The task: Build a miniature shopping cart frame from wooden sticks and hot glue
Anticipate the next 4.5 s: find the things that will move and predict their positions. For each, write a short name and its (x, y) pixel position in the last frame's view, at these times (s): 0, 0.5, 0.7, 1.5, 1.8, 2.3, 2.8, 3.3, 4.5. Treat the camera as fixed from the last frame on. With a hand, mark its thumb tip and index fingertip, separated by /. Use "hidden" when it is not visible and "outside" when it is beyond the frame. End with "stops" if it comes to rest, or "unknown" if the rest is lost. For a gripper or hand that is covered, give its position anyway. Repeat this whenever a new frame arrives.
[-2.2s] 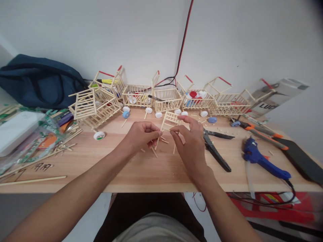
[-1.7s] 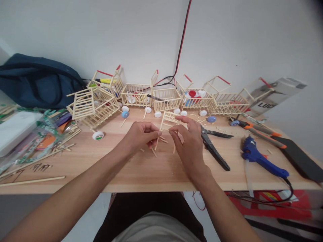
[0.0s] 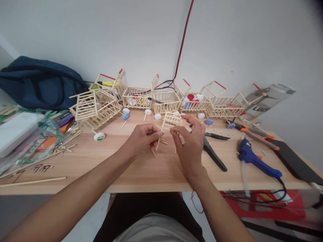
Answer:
small ladder-like wooden stick frame: (170, 124) (171, 119) (171, 110) (165, 108) (164, 110) (164, 110) (163, 111) stops
left hand: (167, 133)/(161, 137) (169, 129)/(164, 135) (169, 121)/(162, 127) (162, 119)/(158, 126) (160, 120)/(156, 127) stops
right hand: (175, 130)/(172, 131) (175, 126)/(173, 127) (173, 118)/(172, 120) (166, 116)/(166, 118) (165, 118)/(166, 119) (164, 118)/(165, 120) stops

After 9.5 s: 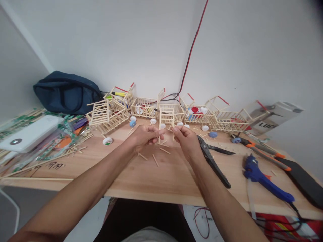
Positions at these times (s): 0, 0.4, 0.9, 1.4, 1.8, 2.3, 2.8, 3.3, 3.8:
small ladder-like wooden stick frame: (167, 119) (169, 118) (170, 119) (175, 123) stops
left hand: (167, 131)/(163, 138) (164, 132)/(163, 135) (166, 134)/(162, 139) (168, 136)/(165, 143) stops

